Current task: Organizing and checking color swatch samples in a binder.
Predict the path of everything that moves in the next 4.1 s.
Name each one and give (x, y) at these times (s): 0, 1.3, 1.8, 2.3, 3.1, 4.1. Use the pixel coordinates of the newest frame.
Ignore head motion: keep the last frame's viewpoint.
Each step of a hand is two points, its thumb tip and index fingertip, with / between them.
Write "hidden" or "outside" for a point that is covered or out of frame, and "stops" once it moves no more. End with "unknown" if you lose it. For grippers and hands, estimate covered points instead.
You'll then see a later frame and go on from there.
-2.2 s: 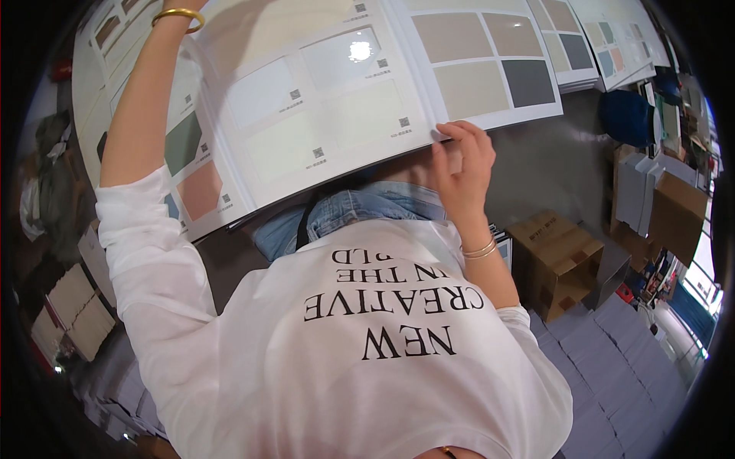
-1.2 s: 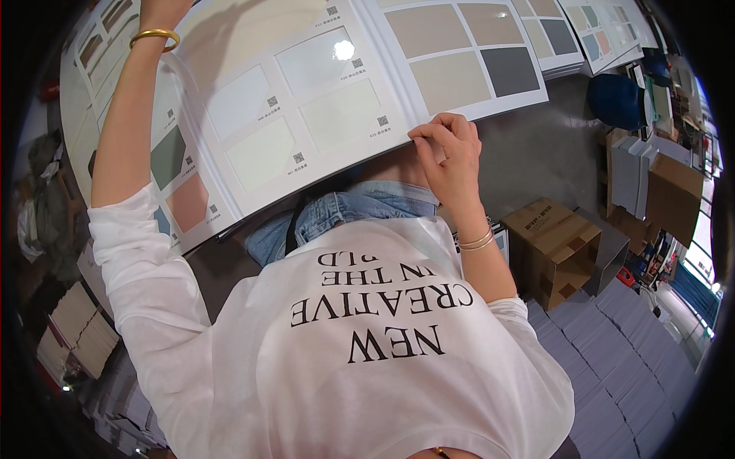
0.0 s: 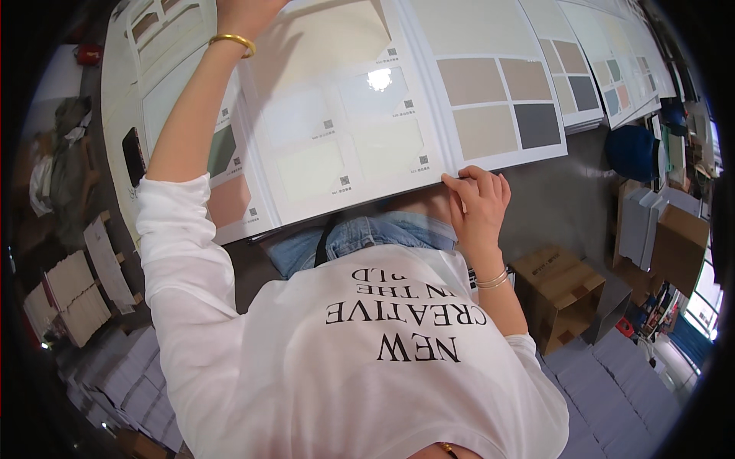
white cut-out paper frame with QR codes: (327, 77) (336, 91) (334, 97) (335, 96) (336, 89) (332, 79)
left hand: outside (293, 6)/(298, 5) (284, 3)/outside outside outside outside
right hand: (453, 194)/(446, 179) outside outside outside outside outside

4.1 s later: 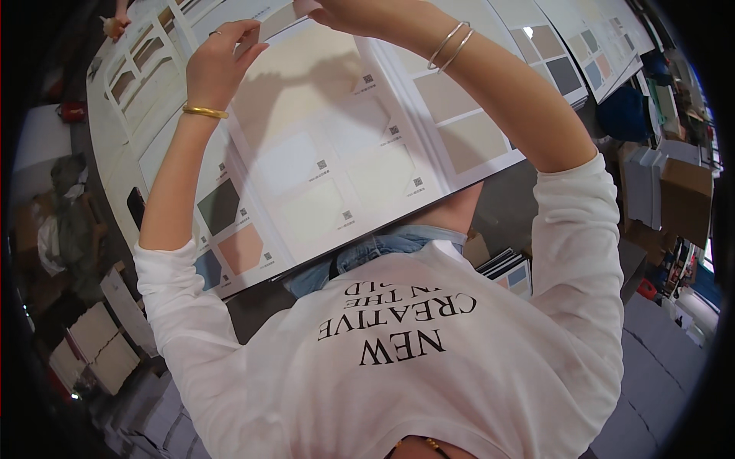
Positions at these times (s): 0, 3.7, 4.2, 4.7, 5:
white cut-out paper frame with QR codes: (316, 119) (334, 115) (323, 87) (293, 113) (310, 111)
right hand: (311, 2)/outside (394, 211)/(378, 204) (411, 190)/(390, 182) (390, 219)/(375, 207) (387, 221)/(374, 207)

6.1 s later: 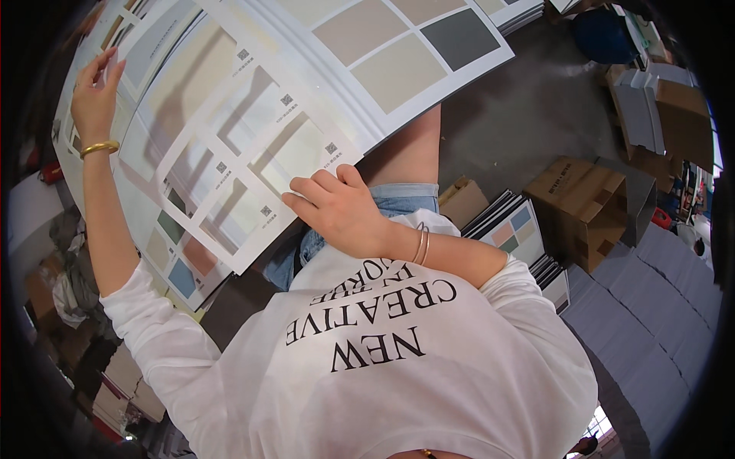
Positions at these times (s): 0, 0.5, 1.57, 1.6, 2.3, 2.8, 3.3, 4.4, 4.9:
white cut-out paper frame with QR codes: (197, 119) (193, 125) (215, 115) (215, 115) (216, 115) (209, 118) (211, 115) stops
left hand: (118, 60)/(112, 48) (116, 67)/(111, 54) (125, 53)/(120, 42) (126, 53)/(120, 41) (129, 52)/(124, 42) stops
right hand: (315, 211)/(290, 196) (311, 217)/(288, 201) (322, 201)/(300, 187) (322, 200)/(301, 185) (321, 199)/(300, 184) (314, 203)/(295, 189) (321, 200)/(299, 186) stops

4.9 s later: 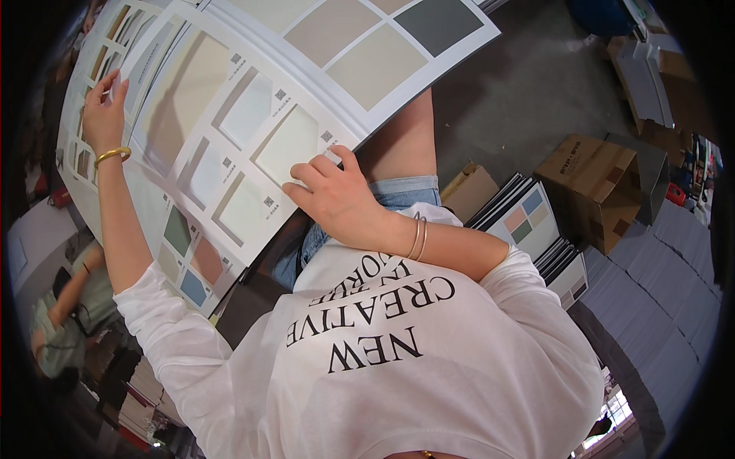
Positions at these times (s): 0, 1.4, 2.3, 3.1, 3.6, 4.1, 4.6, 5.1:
left hand: (123, 80)/(116, 71) (124, 77)/(116, 67) (123, 77)/(115, 68) (124, 76)/(116, 68) (127, 70)/(118, 65) stops

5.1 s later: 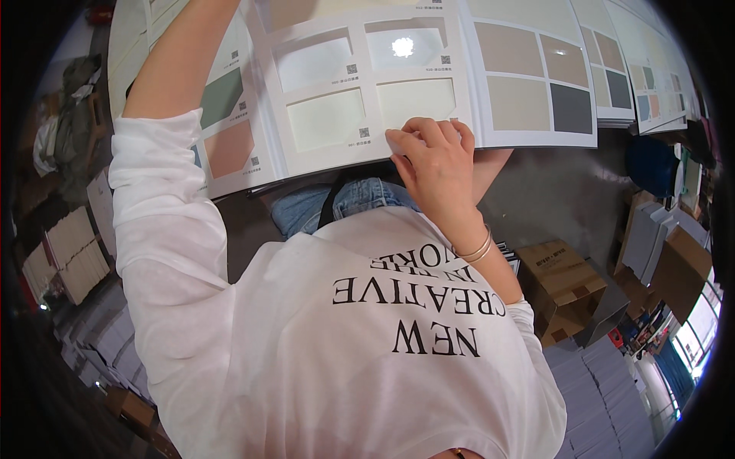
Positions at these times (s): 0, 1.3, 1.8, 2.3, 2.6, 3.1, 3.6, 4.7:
right hand: (402, 155)/(393, 136) (399, 153)/(392, 139) (404, 155)/(393, 136) (402, 154)/(391, 135) (403, 156)/(393, 134) (447, 185)/(449, 160) (449, 180)/(459, 144) (449, 170)/(469, 114)

